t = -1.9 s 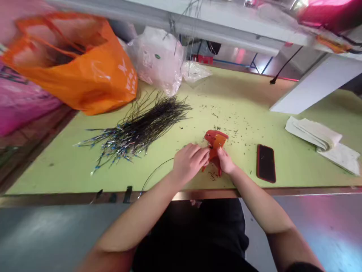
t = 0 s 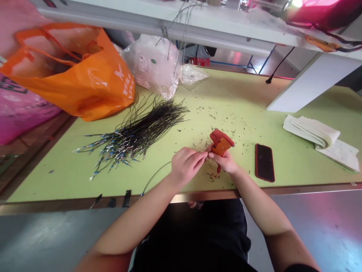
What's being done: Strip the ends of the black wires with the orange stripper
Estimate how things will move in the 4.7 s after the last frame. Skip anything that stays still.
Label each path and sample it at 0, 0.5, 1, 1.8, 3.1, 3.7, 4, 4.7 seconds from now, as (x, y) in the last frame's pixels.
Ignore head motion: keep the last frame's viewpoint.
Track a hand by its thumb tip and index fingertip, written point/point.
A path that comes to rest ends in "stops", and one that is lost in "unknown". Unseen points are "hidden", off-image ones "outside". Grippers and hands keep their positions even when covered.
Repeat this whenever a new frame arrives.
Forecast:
orange wire stripper: (221, 146) (238, 137) (243, 136) (236, 137) (235, 137) (233, 139) stops
thin black wire: (168, 163) (170, 163) (181, 157) (161, 170) (133, 137) hidden hidden hidden
left hand: (203, 154)/(205, 154) (203, 150)/(204, 149) (177, 159)/(179, 159) (151, 177)/(153, 176) (139, 134)/(138, 130) (163, 132)/(161, 130) (158, 128)/(151, 120) (143, 121)/(145, 115)
right hand: (208, 154)/(208, 154) (226, 137)/(226, 141) (230, 135)/(231, 137) (225, 136)/(226, 138) (223, 138)/(223, 142) (221, 140)/(221, 144) stops

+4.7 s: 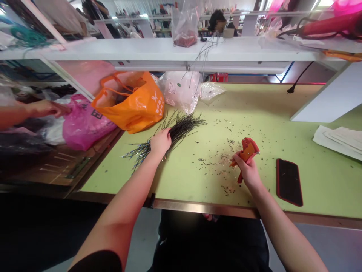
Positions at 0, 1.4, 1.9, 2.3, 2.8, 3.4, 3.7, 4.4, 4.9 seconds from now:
orange wire stripper: (246, 153) (243, 154) (241, 154) (240, 155) (236, 156) (234, 157) (233, 158) stops
left hand: (168, 134)/(170, 129) (176, 133)/(178, 129) (179, 134)/(179, 131) (175, 133)/(179, 131) (184, 130)/(187, 129) (191, 127)/(191, 129) (187, 126)/(190, 128) stops
right hand: (234, 155)/(234, 158) (231, 156)/(232, 162) (230, 158)/(232, 163) (229, 159)/(232, 164) (226, 161)/(230, 165) (225, 162)/(229, 166) (225, 163)/(229, 167) stops

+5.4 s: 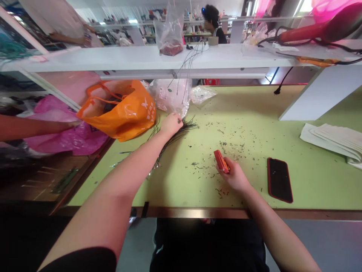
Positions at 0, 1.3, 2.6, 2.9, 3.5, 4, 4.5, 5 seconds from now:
orange wire stripper: (222, 162) (218, 166) (210, 180) (212, 178) (215, 175) (214, 161) (184, 134) (186, 134)
thin black wire: hidden (173, 148) (185, 147) (173, 147) (164, 111) (162, 112) (171, 118) (183, 124)
left hand: (180, 123)/(180, 122) (172, 132)/(173, 131) (196, 146)/(198, 147) (164, 128)/(166, 129) (161, 92)/(158, 94) (160, 94)/(156, 99) (169, 105)/(163, 109) (174, 144)/(172, 135)
right hand: (217, 168)/(223, 170) (219, 172)/(221, 172) (214, 181)/(211, 180) (216, 180)/(214, 179) (216, 178)/(217, 177) (208, 168)/(212, 169) (176, 139)/(180, 139) (175, 135)/(180, 138)

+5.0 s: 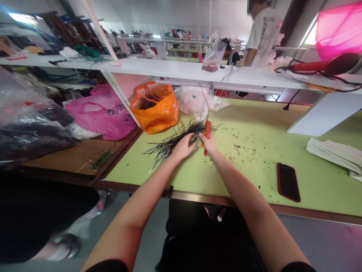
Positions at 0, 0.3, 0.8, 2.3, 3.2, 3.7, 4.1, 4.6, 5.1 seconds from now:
orange wire stripper: (208, 134) (211, 134) (234, 143) (237, 150) (240, 146) (236, 150) stops
thin black wire: (206, 125) (207, 128) (231, 143) (204, 138) (199, 158) (195, 157) (199, 156) stops
left hand: (196, 141)/(195, 134) (190, 140)/(191, 137) (194, 145)/(195, 139) (221, 128)/(222, 130) (225, 152)/(225, 152) (219, 143)/(220, 147) (222, 147)/(222, 149) stops
right hand: (199, 133)/(201, 137) (202, 131)/(206, 136) (225, 141)/(226, 145) (227, 154)/(225, 153) (234, 148)/(231, 151) (235, 152)/(229, 158) (236, 155)/(231, 162) (234, 156)/(232, 165) (235, 156)/(233, 165)

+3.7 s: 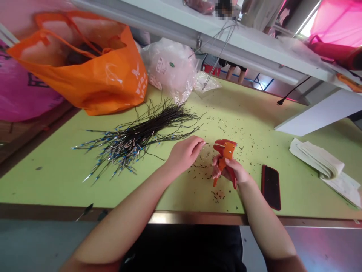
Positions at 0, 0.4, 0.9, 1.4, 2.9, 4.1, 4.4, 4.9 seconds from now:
orange wire stripper: (225, 155) (225, 158) (224, 159) (224, 159) (223, 159) (231, 152) (240, 152) (228, 144)
thin black wire: (166, 161) (171, 161) (172, 161) (173, 161) (171, 162) (180, 169) (179, 171) (182, 173)
left hand: (202, 143)/(203, 147) (206, 148)/(206, 151) (207, 149)/(207, 153) (207, 150)/(207, 153) (200, 149)/(205, 152) (213, 154)/(211, 159) (220, 163)/(217, 171) (219, 161)/(219, 167)
right hand: (223, 159)/(214, 165) (224, 163)/(215, 171) (222, 165)/(216, 173) (222, 164)/(217, 174) (217, 166)/(216, 174) (227, 155)/(219, 154) (238, 150)/(226, 154) (221, 154)/(213, 149)

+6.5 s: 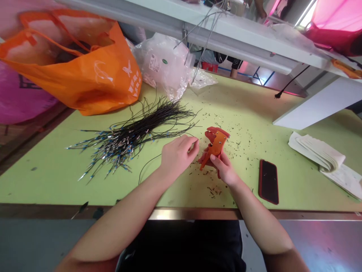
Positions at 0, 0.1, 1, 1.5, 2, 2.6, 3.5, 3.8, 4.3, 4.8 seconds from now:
thin black wire: (159, 156) (163, 157) (168, 160) (167, 163) (167, 165) stops
left hand: (196, 141)/(196, 144) (200, 145)/(200, 148) (203, 151)/(204, 155) (203, 150)/(205, 153) (206, 152)/(207, 153) (207, 154)/(209, 156) stops
right hand: (210, 156)/(205, 152) (210, 157)/(204, 152) (215, 157)/(206, 153) (215, 157)/(205, 154) (222, 153)/(206, 156) (223, 155)/(207, 159) (221, 156)/(208, 164) (221, 156)/(210, 164) stops

